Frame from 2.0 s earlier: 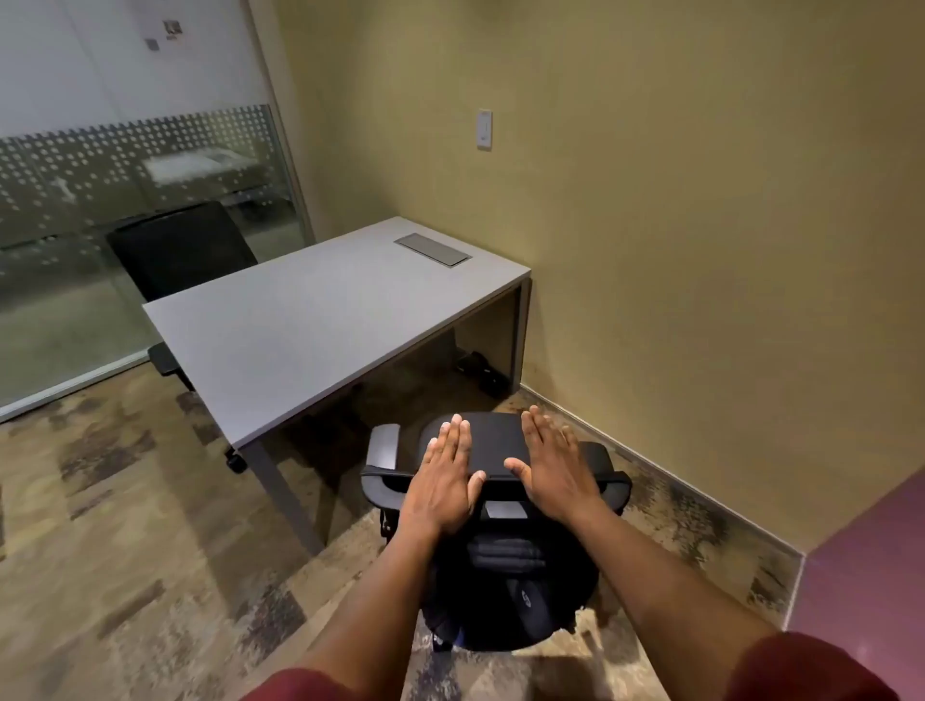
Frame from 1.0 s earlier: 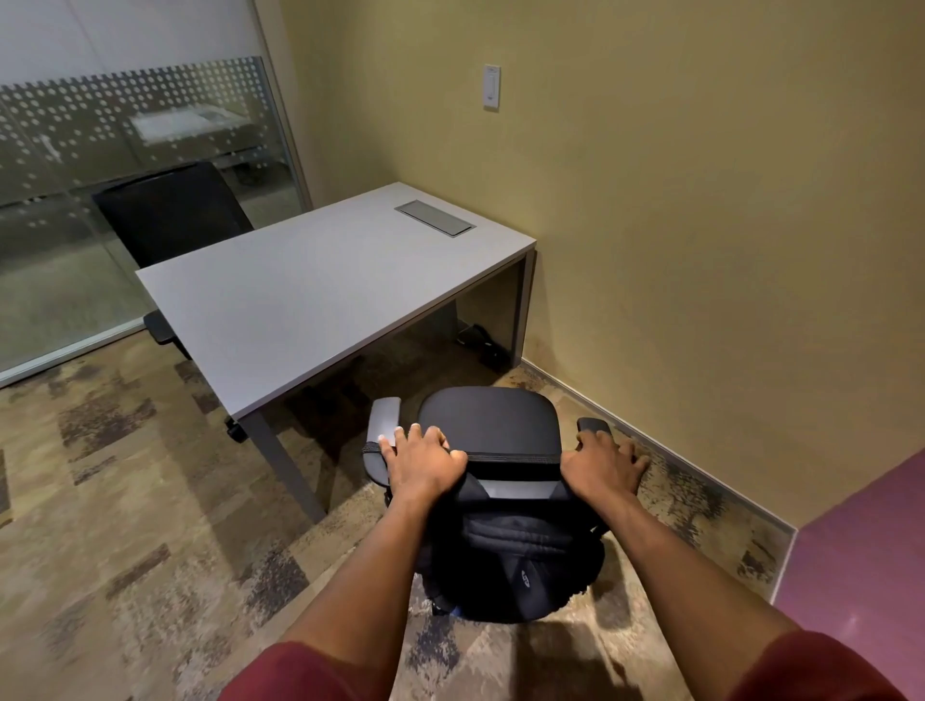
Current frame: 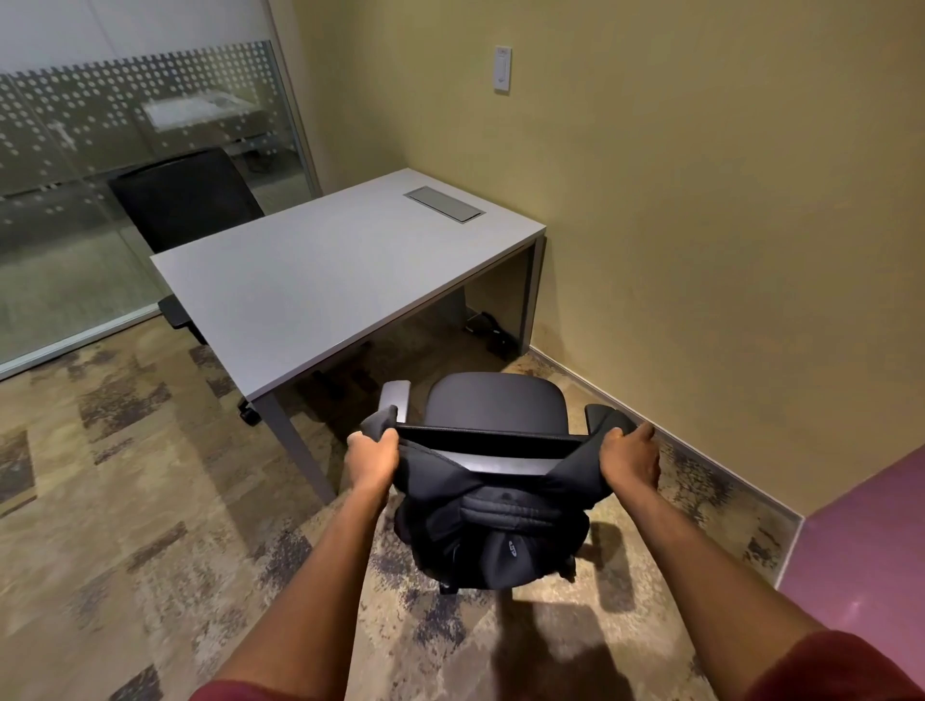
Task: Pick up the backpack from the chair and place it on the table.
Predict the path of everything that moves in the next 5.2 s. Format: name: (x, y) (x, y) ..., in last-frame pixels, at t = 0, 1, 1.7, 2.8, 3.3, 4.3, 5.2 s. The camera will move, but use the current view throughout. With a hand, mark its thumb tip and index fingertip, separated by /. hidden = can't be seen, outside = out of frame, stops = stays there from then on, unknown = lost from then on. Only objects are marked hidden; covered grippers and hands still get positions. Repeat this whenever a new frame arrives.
black backpack: (499, 523) (507, 536) (553, 570) (837, 537) (826, 425) (755, 317) (705, 251)
left hand: (395, 433)/(377, 442) (414, 462)/(414, 465) (452, 484)/(455, 487) (750, 457)/(775, 437) (779, 342)/(808, 323) (712, 258)/(728, 248) (659, 222)/(669, 209)
right hand: (623, 436)/(645, 434) (611, 445)/(603, 474) (665, 464)/(646, 498) outside (876, 397)/(918, 358) (796, 288)/(802, 271) (728, 229)/(714, 215)

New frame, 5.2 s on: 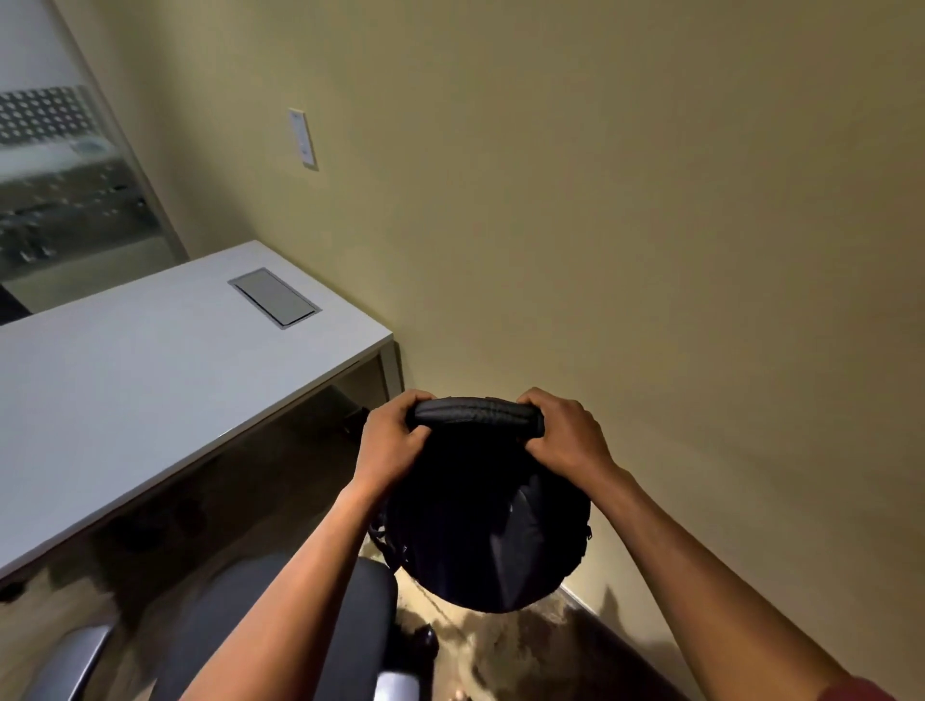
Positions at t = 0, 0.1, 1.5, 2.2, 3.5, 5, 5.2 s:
black backpack: (483, 506) (474, 495) (303, 267) (297, 245) (321, 261) (312, 250) (313, 247)
left hand: (426, 427)/(439, 407) (415, 414)/(427, 392) (252, 179)/(249, 187) (309, 199)/(282, 179) (245, 251)/(247, 242) (315, 296)/(280, 269) (306, 304)/(269, 279)
right hand: (538, 443)/(518, 414) (521, 423)/(502, 397) (263, 140)/(280, 162) (275, 156)/(280, 139) (312, 176)/(298, 148) (294, 179)/(300, 149) (296, 198)/(301, 165)

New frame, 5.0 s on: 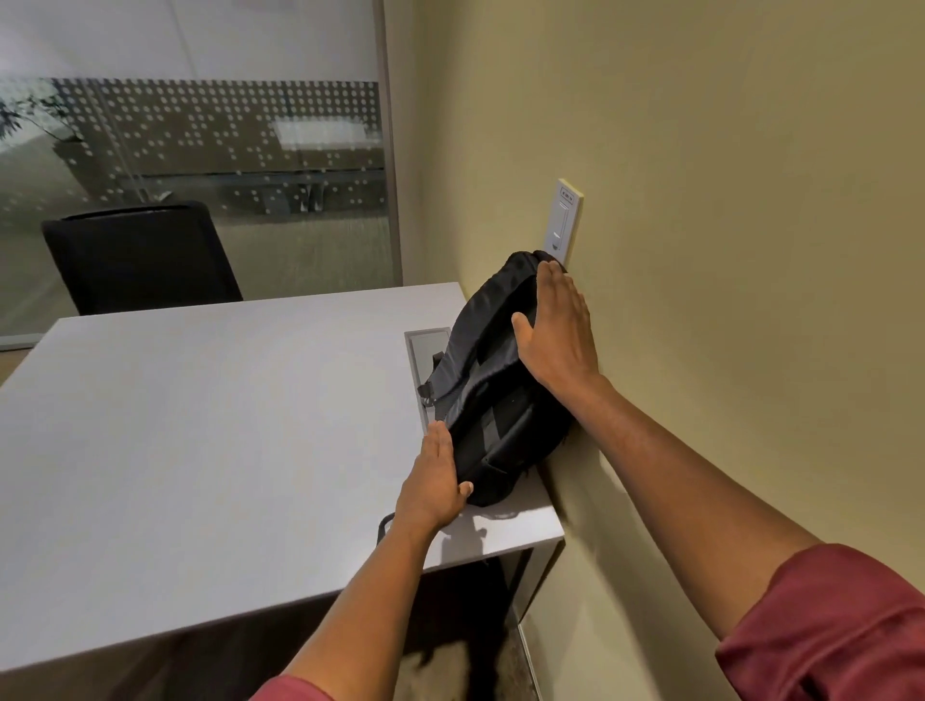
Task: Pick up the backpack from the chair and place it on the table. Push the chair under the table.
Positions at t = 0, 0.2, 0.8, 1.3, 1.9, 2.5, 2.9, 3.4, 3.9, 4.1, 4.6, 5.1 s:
left hand: (471, 484)/(442, 419) (449, 509)/(416, 445) outside/(338, 682) outside outside unknown
right hand: (518, 313)/(549, 265) (505, 357)/(539, 302) (426, 684)/(462, 588) outside outside unknown

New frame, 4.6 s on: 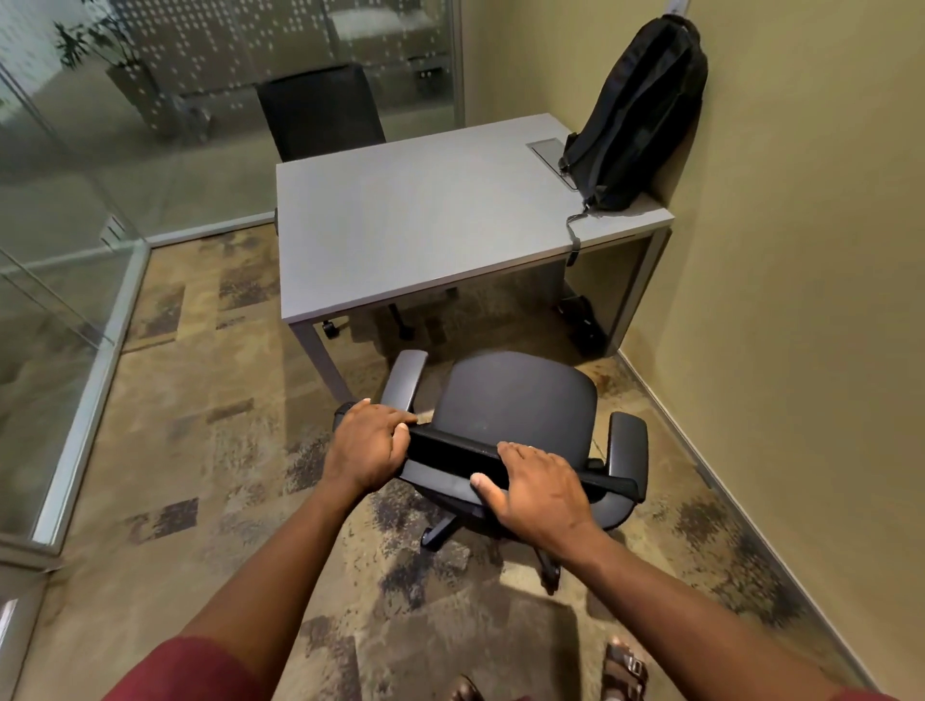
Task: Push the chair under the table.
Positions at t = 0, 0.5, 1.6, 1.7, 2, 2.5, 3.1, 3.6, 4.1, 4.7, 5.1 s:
black office chair with armrests: (499, 451) (524, 420) (610, 356) (612, 352) (616, 337) (602, 311) (576, 285) (555, 262) (547, 245) (528, 232) (515, 230)
left hand: (402, 421)/(413, 419) (461, 399)/(463, 397) (560, 355)/(551, 350) (565, 353)/(556, 345) (568, 339)/(560, 329) (552, 321)/(551, 309) (530, 294)/(531, 283) (508, 268)/(510, 256) (493, 248)/(494, 240) (483, 219)/(477, 226) (469, 217)/(466, 223)
right hand: (477, 472)/(503, 452) (557, 416)/(569, 409) (642, 344)/(635, 337) (646, 338)/(638, 331) (648, 324)/(638, 317) (635, 295)/(627, 292) (607, 266)/(600, 266) (581, 243)/(576, 244) (562, 221)/(561, 228) (539, 208)/(540, 213) (528, 206)/(530, 211)

